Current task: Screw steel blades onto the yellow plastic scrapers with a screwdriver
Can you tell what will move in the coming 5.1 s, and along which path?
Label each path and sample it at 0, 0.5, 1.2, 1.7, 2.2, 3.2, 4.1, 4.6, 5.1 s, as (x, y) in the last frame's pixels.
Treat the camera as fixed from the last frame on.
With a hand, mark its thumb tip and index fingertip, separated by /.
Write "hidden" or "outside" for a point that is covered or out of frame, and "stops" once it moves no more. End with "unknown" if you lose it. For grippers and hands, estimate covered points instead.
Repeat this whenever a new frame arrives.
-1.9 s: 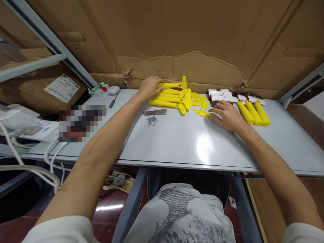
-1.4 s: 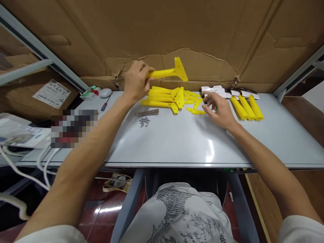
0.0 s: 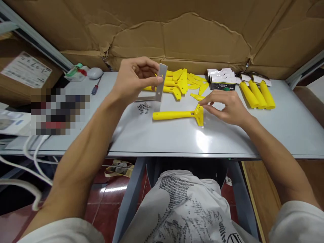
yellow plastic scraper handle: (180, 115) (180, 115) (180, 115) (180, 115) (180, 115) (184, 115) (181, 114) (181, 116) (191, 116)
steel blade: (160, 83) (188, 95) (197, 100) (196, 100) (198, 103) (214, 97) (204, 109) (201, 113) (200, 115)
left hand: (168, 81)/(161, 75) (191, 94)/(180, 97) (191, 104)/(193, 100) (193, 103)/(191, 98) (192, 103)/(188, 96) (188, 118)/(195, 104) (187, 115)/(199, 106) (187, 117)/(197, 110) (185, 120)/(198, 119)
right hand: (203, 106)/(197, 107) (194, 110)/(197, 107) (202, 103)/(202, 97) (199, 103)/(203, 96) (204, 104)/(206, 96) (208, 104)/(214, 78) (200, 115)/(202, 98) (200, 115)/(204, 99) (201, 114)/(201, 104)

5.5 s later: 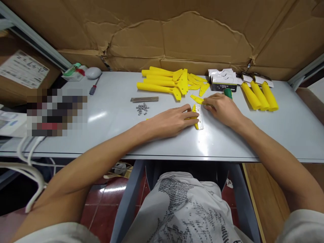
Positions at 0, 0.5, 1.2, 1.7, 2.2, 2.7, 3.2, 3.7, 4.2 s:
yellow plastic scraper handle: (189, 118) (195, 117) (195, 114) (197, 114) (193, 116) (185, 115) (180, 116) (190, 116) (180, 113)
steel blade: (199, 117) (200, 118) (200, 114) (201, 109) (205, 117) (202, 102) (199, 113) stops
yellow plastic clamp plate: (198, 100) (212, 96) (205, 112) (206, 111) (205, 112) (205, 111) (196, 111) (188, 105) (194, 112)
left hand: (186, 122)/(196, 122) (186, 122)/(197, 122) (186, 118)/(196, 119) (187, 115)/(195, 115) (188, 116)/(197, 112) (186, 117)/(197, 107) (198, 117)/(196, 95) (199, 115)/(190, 109) (199, 115)/(190, 118)
right hand: (206, 105)/(202, 107) (215, 90)/(212, 88) (204, 114)/(205, 91) (203, 113)/(203, 93) (199, 116)/(198, 99) (199, 114)/(196, 98) (192, 116)/(197, 97) (195, 117)/(201, 111) (191, 115)/(202, 110)

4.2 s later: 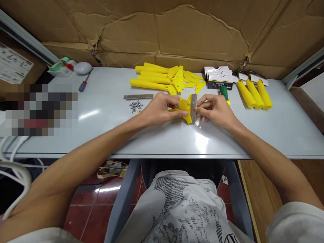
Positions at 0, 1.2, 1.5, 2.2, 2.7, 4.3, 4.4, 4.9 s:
yellow plastic scraper handle: (175, 111) (177, 115) (177, 115) (176, 115) (178, 114) (130, 85) (130, 84) (136, 84)
steel blade: (194, 109) (192, 112) (193, 112) (191, 111) (193, 110) (149, 64) (150, 64) (153, 66)
yellow plastic clamp plate: (185, 109) (187, 112) (187, 113) (185, 111) (187, 109) (144, 66) (145, 67) (148, 70)
left hand: (194, 114)/(185, 116) (195, 114)/(184, 109) (196, 117)/(184, 99) (192, 111)/(189, 103) (194, 113)/(189, 102) (153, 68)/(151, 64) (154, 68)/(151, 65) (155, 72)/(151, 70)
right hand: (186, 113)/(197, 109) (184, 114)/(192, 111) (184, 115)/(192, 111) (182, 115)/(185, 112) (181, 113)/(192, 108) unknown

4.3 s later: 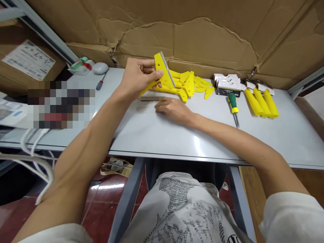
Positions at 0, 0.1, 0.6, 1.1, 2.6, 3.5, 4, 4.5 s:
yellow plastic scraper handle: (149, 88) (149, 87) (153, 87) (186, 107) (180, 107) (153, 95) (171, 119) (175, 122)
steel blade: (168, 70) (168, 70) (170, 72) (200, 106) (199, 103) (173, 71) (199, 104) (203, 112)
yellow plastic clamp plate: (163, 72) (164, 72) (165, 74) (195, 105) (193, 104) (169, 74) (193, 103) (196, 105)
small metal screw: hidden hidden hidden hidden (192, 98) (164, 69) (190, 99) hidden
left hand: (172, 74)/(168, 70) (173, 73)/(168, 70) (173, 77)/(167, 74) (198, 110)/(189, 96) (199, 107)/(187, 94) (180, 75)/(164, 70) (198, 104)/(184, 95) (207, 111)/(190, 105)

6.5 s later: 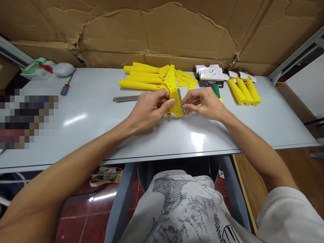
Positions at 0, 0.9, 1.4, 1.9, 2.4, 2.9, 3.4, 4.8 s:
yellow plastic scraper handle: (167, 108) (156, 106) stops
steel blade: (180, 101) (192, 113) (192, 116) stops
yellow plastic clamp plate: (176, 103) (188, 113) stops
green and yellow screwdriver: (218, 95) (219, 82) (199, 85) (201, 86) (199, 88) (204, 90) (204, 90) (200, 91)
left hand: (180, 103)/(168, 108) (186, 118)/(184, 115) (187, 119)/(182, 115) (185, 119)/(184, 115) (185, 118)/(182, 116) (184, 120)/(183, 116) stops
right hand: (180, 111)/(183, 109) (211, 87)/(219, 61) (196, 92)/(211, 56) (192, 93)/(211, 55) (201, 90)/(210, 59) (210, 81)/(219, 65) (215, 81)/(215, 66) (212, 96)/(208, 64)

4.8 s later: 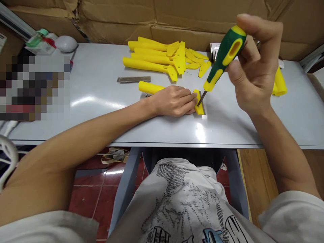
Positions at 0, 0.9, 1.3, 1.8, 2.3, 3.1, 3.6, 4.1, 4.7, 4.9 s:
yellow plastic scraper handle: (160, 90) (160, 90) (159, 88) (163, 85) (164, 83) (157, 86) stops
steel blade: (203, 103) (203, 99) (206, 89) (206, 88) (203, 96) stops
yellow plastic clamp plate: (199, 103) (199, 99) (199, 90) (202, 88) (199, 96) stops
green and yellow screwdriver: (221, 64) (243, 68) (221, 92) (222, 91) (231, 64) (232, 57) (223, 63) (216, 64) (233, 54) (225, 61)
small metal screw: hidden hidden (197, 82) (200, 80) (199, 84) (197, 88) stops
left hand: (193, 109)/(193, 105) (191, 102)/(192, 101) (185, 99)/(198, 98) (187, 96)/(202, 95) (190, 95)/(198, 98) (194, 96)/(196, 92) (193, 96)/(197, 91) (192, 93)/(195, 91) stops
right hand: (235, 73)/(238, 22) (232, 62)/(231, 46) (200, 91)/(209, 92) (206, 83)/(209, 82) (224, 56)/(247, 34) (226, 79)/(259, 12) (216, 83)/(242, 17) (210, 85)/(227, 26) (215, 86)/(261, 10) (219, 79)/(246, 16)

